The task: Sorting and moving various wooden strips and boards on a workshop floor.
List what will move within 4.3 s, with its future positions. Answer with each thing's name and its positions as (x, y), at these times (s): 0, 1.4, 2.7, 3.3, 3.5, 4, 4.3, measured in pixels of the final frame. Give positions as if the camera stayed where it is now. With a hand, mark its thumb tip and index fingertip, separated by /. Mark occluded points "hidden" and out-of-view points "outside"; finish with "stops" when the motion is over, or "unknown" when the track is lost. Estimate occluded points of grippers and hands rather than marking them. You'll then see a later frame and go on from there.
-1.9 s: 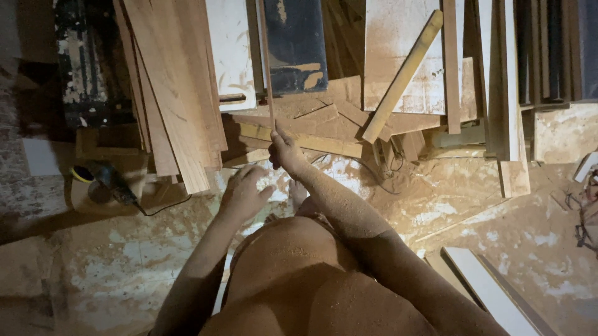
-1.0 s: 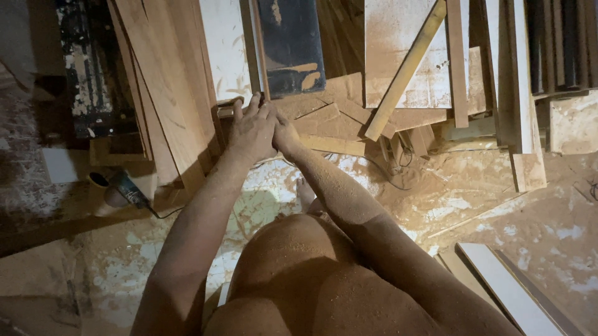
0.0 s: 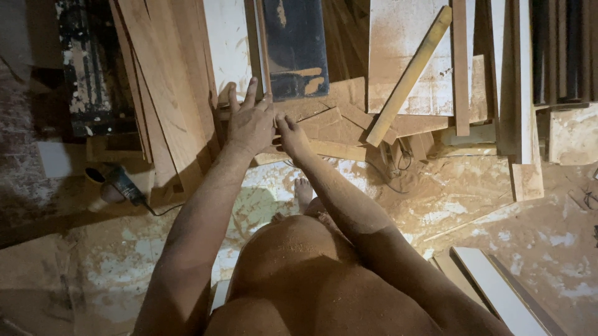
thin reddish-brown wooden strip: (263, 39) (266, 39) (268, 28) (265, 20) (264, 15) (266, 18) (266, 30)
left hand: (274, 124)/(272, 103) (272, 95)/(272, 85) (265, 68)/(269, 67) (264, 58)/(266, 55) (265, 57)/(266, 44) (267, 62)/(267, 52) (269, 80)/(270, 67)
right hand: (275, 112)/(282, 115) (295, 155)/(300, 140) (345, 178)/(349, 170) (357, 182)/(360, 174) (360, 185)/(364, 178) (366, 185)/(371, 178) (346, 168)/(349, 156)

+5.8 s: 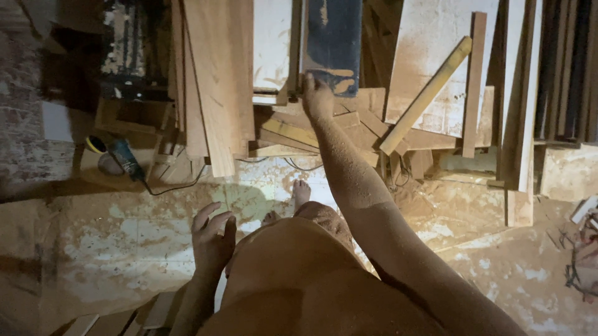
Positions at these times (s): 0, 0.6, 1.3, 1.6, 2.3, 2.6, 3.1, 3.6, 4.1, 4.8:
thin reddish-brown wooden strip: (304, 33) (305, 39) (302, 48) (300, 58) (300, 115) (298, 148) (330, 230) (322, 159) (305, 122) (304, 93)
left hand: (230, 216)/(231, 214) (216, 230)/(214, 227) (201, 249)/(199, 246) (205, 246)/(204, 243) (226, 247)/(224, 244) (248, 239)/(247, 236) (332, 228)/(347, 217) (343, 152)/(326, 148) (309, 151)/(306, 153) (309, 126)/(305, 134)
right hand: (306, 78)/(304, 89) (306, 87)/(307, 110) (305, 91)/(299, 105) (302, 111)/(304, 128) (300, 170)/(297, 180) (294, 216)/(296, 225) (374, 290)/(347, 291) (322, 249)/(326, 225) (303, 198)/(306, 181) (301, 174)/(303, 159)

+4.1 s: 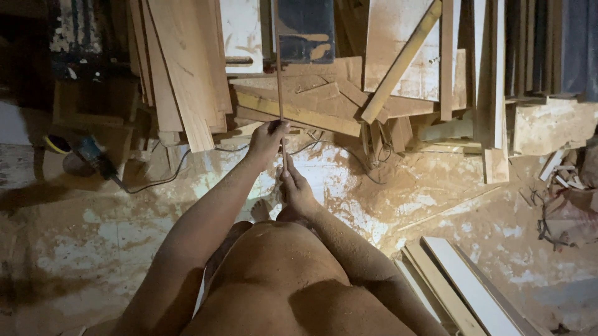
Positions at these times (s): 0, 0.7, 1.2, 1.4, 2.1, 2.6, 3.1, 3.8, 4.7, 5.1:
thin reddish-brown wooden strip: (280, 91) (277, 62) (275, 43) (274, 41) (275, 13) (275, 1) (275, 1) outside outside outside
left hand: (287, 122)/(284, 126) (284, 96)/(281, 106) (280, 90)/(276, 102) (276, 106)/(274, 117) (280, 133)/(277, 84) (279, 113)/(279, 66) (276, 107)/(278, 60) (278, 86)/(277, 56) (280, 45)/(277, 47) (276, 59)/(275, 51)
right hand: (286, 171)/(287, 154) (282, 147)/(282, 132) (278, 123)/(278, 112) (277, 115)/(278, 105) (277, 79)/(274, 65) (277, 70)/(272, 59) (275, 63)/(276, 49) (290, 102)/(292, 96) (308, 139)/(312, 139) (314, 145)/(317, 144)

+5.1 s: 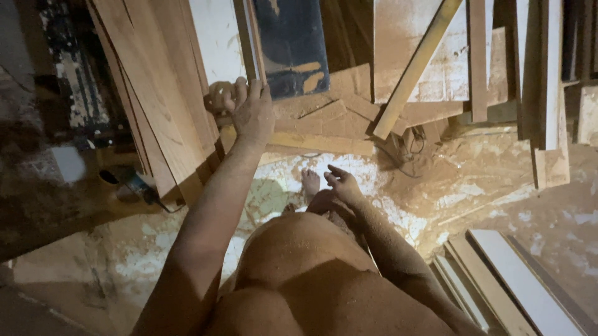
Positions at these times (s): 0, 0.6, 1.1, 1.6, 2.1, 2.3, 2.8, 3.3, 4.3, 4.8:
thin reddish-brown wooden strip: (257, 37) (253, 29) (252, 21) (250, 14) (251, 14) (254, 22) (257, 36) (261, 39) (283, 119) (290, 165)
left hand: (268, 98)/(265, 91) (261, 74)/(261, 78) (255, 63)/(262, 58) (256, 57)/(257, 47) (257, 64)/(260, 59) (262, 78)/(263, 70) (275, 109)/(269, 108) (282, 139)/(277, 136) (266, 245)/(266, 244) (258, 266)/(258, 264)
right hand: (322, 172)/(328, 167) (334, 169)/(339, 165) (348, 173)/(350, 168) (361, 182)/(363, 177) (371, 189)/(373, 184) (365, 186)/(366, 180) (300, 131)/(304, 118) (267, 114)/(270, 102) (289, 212)/(294, 196) (293, 274)/(306, 244)

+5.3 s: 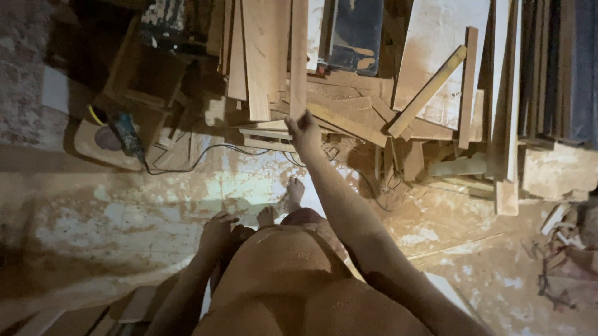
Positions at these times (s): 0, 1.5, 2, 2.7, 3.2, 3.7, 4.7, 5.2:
thin reddish-brown wooden strip: (299, 51) (289, 69) stops
short brown wooden strip: (468, 88) (473, 90) (480, 104) (343, 127) (337, 108) stops
yellow wooden strip: (428, 91) (428, 91) (428, 91) (428, 91) (425, 95) (439, 102) (402, 143) (329, 149)
right hand: (288, 115)/(302, 104) (452, 142)/(457, 141) (454, 162)/(449, 167) (378, 184)/(389, 172) (416, 121)/(410, 129) (425, 133)/(418, 141) (383, 199)/(376, 192) (357, 205)/(370, 187)

